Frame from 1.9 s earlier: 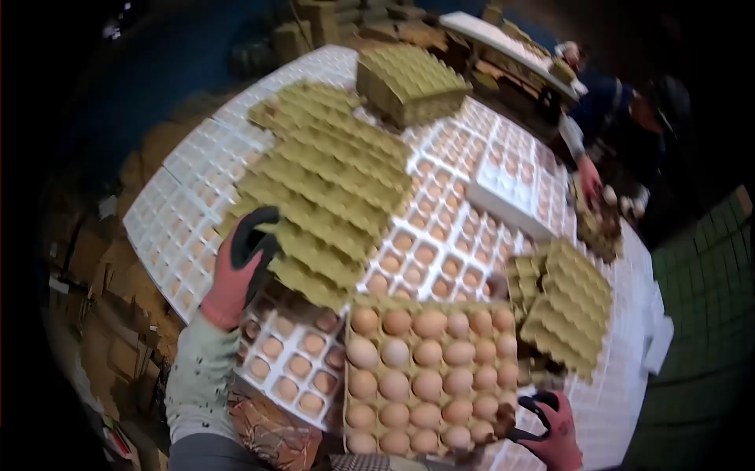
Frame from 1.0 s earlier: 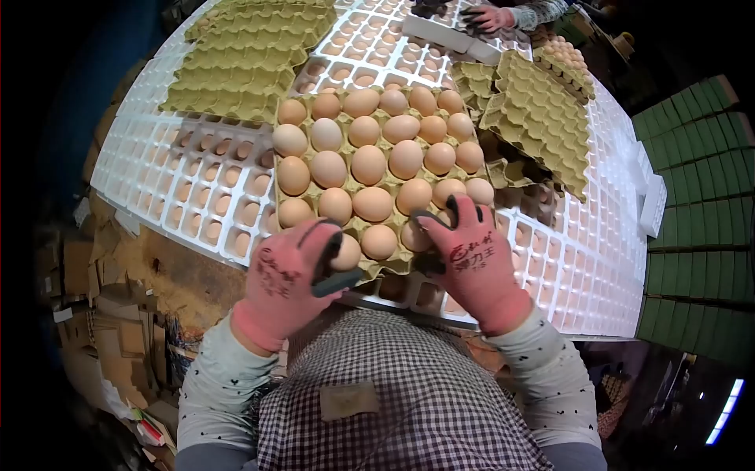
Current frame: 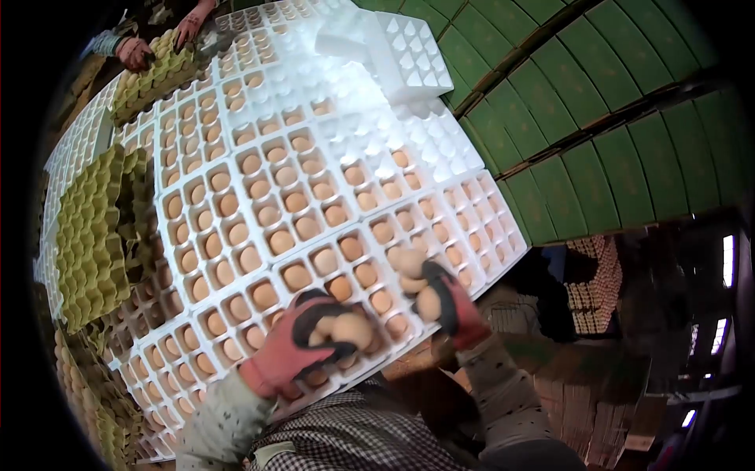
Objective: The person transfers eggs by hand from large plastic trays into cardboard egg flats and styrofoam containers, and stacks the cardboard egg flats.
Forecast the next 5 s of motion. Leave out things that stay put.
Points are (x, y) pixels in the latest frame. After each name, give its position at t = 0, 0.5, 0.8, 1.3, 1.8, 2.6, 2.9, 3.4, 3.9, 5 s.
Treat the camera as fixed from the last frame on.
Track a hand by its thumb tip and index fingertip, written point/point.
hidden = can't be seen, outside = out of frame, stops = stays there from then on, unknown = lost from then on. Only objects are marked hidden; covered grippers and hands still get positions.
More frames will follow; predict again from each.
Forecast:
green cardboard egg flat: (94, 406) (94, 406) (94, 406) (94, 406) (89, 403) (289, 309) (374, 240) (375, 249) stops
handful of brown eggs: hidden hidden hidden hidden hidden hidden (331, 300) (333, 288) (368, 284) hidden
handful of brown eggs: hidden hidden hidden hidden hidden hidden (457, 239) (469, 248) (427, 248) hidden
left hand: (342, 349)/(334, 305) (359, 158)/(367, 133) (376, 126)/(375, 104) (226, 342)/(191, 305) unknown
right hand: (425, 273)/(414, 261) (464, 158)/(468, 140) (466, 154)/(468, 144) (400, 179)/(403, 162) (106, 423)/(106, 405) (404, 353)/(404, 316) (467, 267)/(465, 232) (461, 263)/(452, 231) (433, 265)/(422, 239) (439, 121)/(444, 108)

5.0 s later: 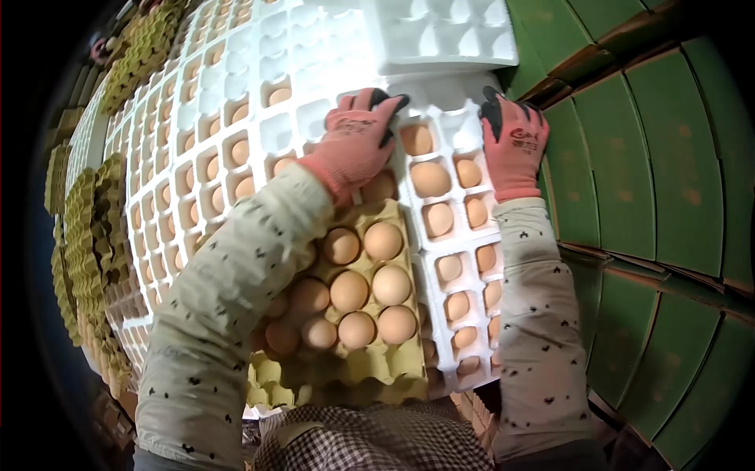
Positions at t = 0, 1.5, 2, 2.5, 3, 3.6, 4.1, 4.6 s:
white styrofoam egg container: (442, 26) (442, 26) (442, 26) outside (166, 119) (140, 211) stops
handful of brown eggs: hidden (340, 337) (365, 102) hidden hidden hidden hidden hidden
handful of brown eggs: hidden hidden hidden hidden (353, 315) (382, 343) (304, 307) hidden
left hand: (391, 136)/(407, 97) (270, 370)/(259, 334) (287, 134)/(292, 100) (316, 66)/(315, 44) (177, 334)/(151, 303) (237, 344)/(212, 309) (268, 334)/(263, 302) (337, 82)/(333, 55)
right hand: (478, 120)/(491, 96) (353, 358)/(347, 307) (375, 125)/(379, 77) (431, 89)/(445, 52) (252, 120)/(214, 110) (363, 340)/(363, 293) (331, 319)/(331, 260) (475, 111)/(482, 79)

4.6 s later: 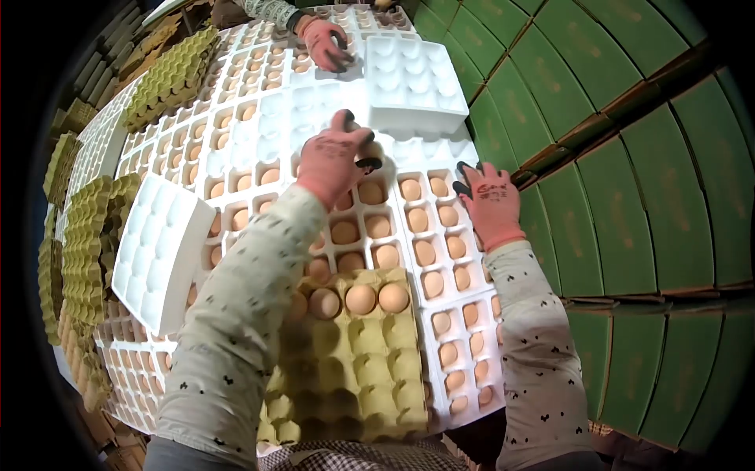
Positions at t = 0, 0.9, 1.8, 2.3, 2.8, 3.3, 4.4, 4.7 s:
handful of brown eggs: hidden (276, 297) (257, 327) (123, 310) (113, 299) hidden hidden hidden
handful of brown eggs: hidden (391, 293) (304, 319) (203, 294) (155, 271) (127, 254) hidden hidden
left hand: (363, 168)/(361, 144) (307, 254)/(324, 214) (265, 324)/(261, 299) (161, 316)/(130, 290) (134, 303)/(116, 273) (154, 333)/(130, 311) unknown
right hand: (463, 197)/(469, 171) (404, 321)/(404, 277) (328, 331)/(324, 288) (249, 290)/(239, 247) (148, 216)/(146, 192) (424, 373)/(433, 345) unknown

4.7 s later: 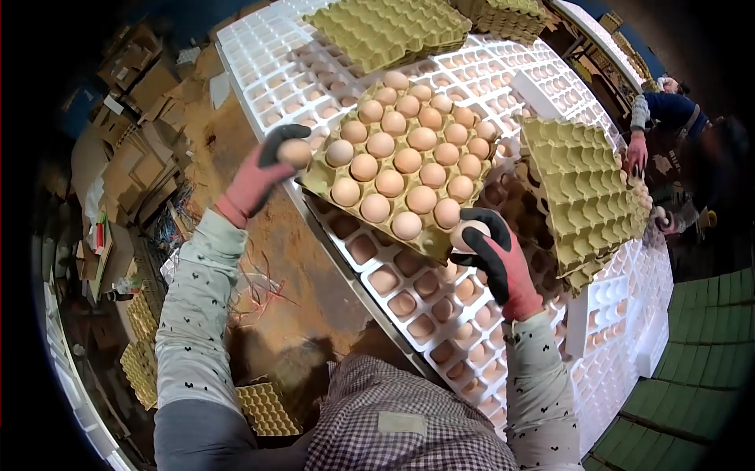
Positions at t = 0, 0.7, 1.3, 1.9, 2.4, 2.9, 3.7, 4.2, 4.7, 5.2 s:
handful of brown eggs: (295, 153) (340, 152) (581, 363) hidden hidden hidden hidden hidden hidden hidden
handful of brown eggs: (470, 237) (415, 207) (607, 350) hidden hidden hidden hidden hidden hidden hidden
handful of brown eggs: hidden hidden hidden hidden hidden hidden hidden (388, 179) (352, 128) (518, 290)
handful of brown eggs: hidden hidden hidden hidden hidden hidden (464, 212) (424, 195) (465, 185) (578, 343)
left hand: (295, 167)/(304, 134) (319, 169)/(345, 138) (572, 370)/(587, 340) (628, 301)/(638, 290) (529, 253)/(536, 226) (538, 353)/(556, 320) (363, 190)/(381, 157) (377, 185)/(388, 153) (337, 141)/(357, 112) (537, 276)/(537, 289)
right hand: (457, 240)/(459, 218) (408, 202)/(417, 185) (609, 352)/(611, 340) (621, 303)/(627, 298) (631, 320)/(640, 310) (576, 369)/(567, 331) (527, 258)/(550, 216) (427, 216)/(444, 187) (460, 206)/(474, 174) (568, 362)/(575, 315)

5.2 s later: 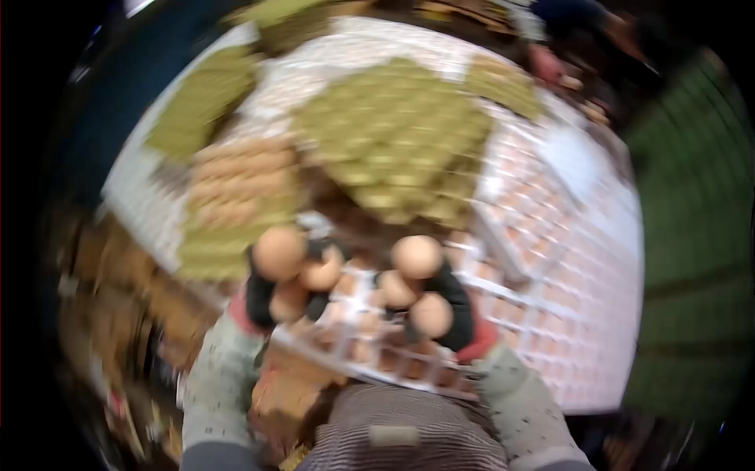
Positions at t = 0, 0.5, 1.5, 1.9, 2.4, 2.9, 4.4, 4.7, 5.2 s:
handful of brown eggs: (295, 271) (624, 267) hidden hidden hidden hidden hidden hidden hidden
handful of brown eggs: (415, 286) (632, 302) hidden hidden hidden hidden hidden hidden hidden
handful of brown eggs: hidden hidden hidden hidden (174, 196) (182, 177) (583, 177) hidden hidden
handful of brown eggs: hidden hidden hidden hidden (209, 199) (212, 158) (626, 218) (602, 184) (605, 178)
left hand: (300, 248)/(333, 256) (622, 272)/(620, 254) (626, 311)/(633, 295) (256, 297)/(242, 267) (164, 203)/(168, 185) (189, 204)/(187, 173) (582, 191)/(582, 171) (564, 166)/(568, 153) (591, 167)/(591, 151)
right hand: (419, 314)/(406, 255) (638, 300)/(632, 296) (631, 252)/(635, 244) (504, 326)/(498, 297) (243, 199)/(247, 182) (249, 185)/(248, 157) (608, 223)/(612, 212) (588, 183)/(590, 168) (611, 173)/(612, 166)

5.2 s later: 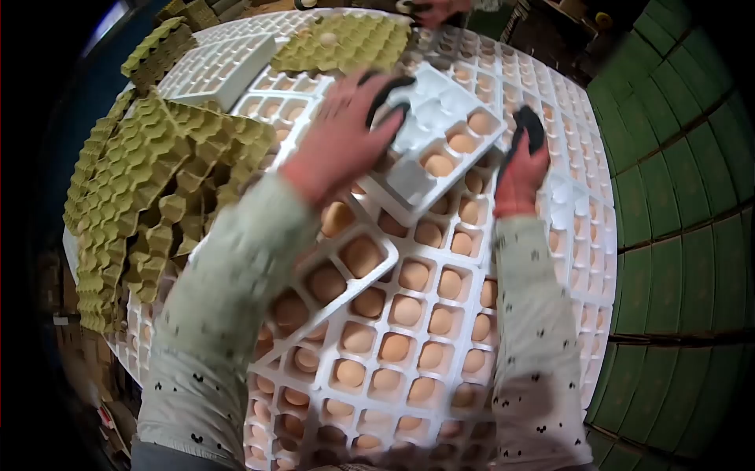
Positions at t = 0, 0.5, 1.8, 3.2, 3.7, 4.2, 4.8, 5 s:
green cardboard egg flat: (136, 188) (136, 188) (136, 188) (136, 188) (136, 188) (132, 171) (130, 145) (161, 158)
stack of green cardboard egg flats: (183, 206) (183, 206) (183, 206) (183, 206) (183, 206) (157, 210) (157, 192) (183, 189)
left hand: (397, 127)/(400, 89) (120, 396)/(109, 372) (88, 252)/(85, 228) (444, 68)/(438, 53) (208, 345)/(186, 273) (98, 317)/(86, 294) (83, 197)/(91, 176) (113, 247)/(106, 220)
right hand: (517, 129)/(522, 116) (189, 385)/(169, 347) (91, 246)/(93, 230) (463, 71)/(479, 73) (436, 151)/(437, 139) (109, 262)/(116, 239) (94, 233)/(115, 197) (153, 214)/(176, 170)

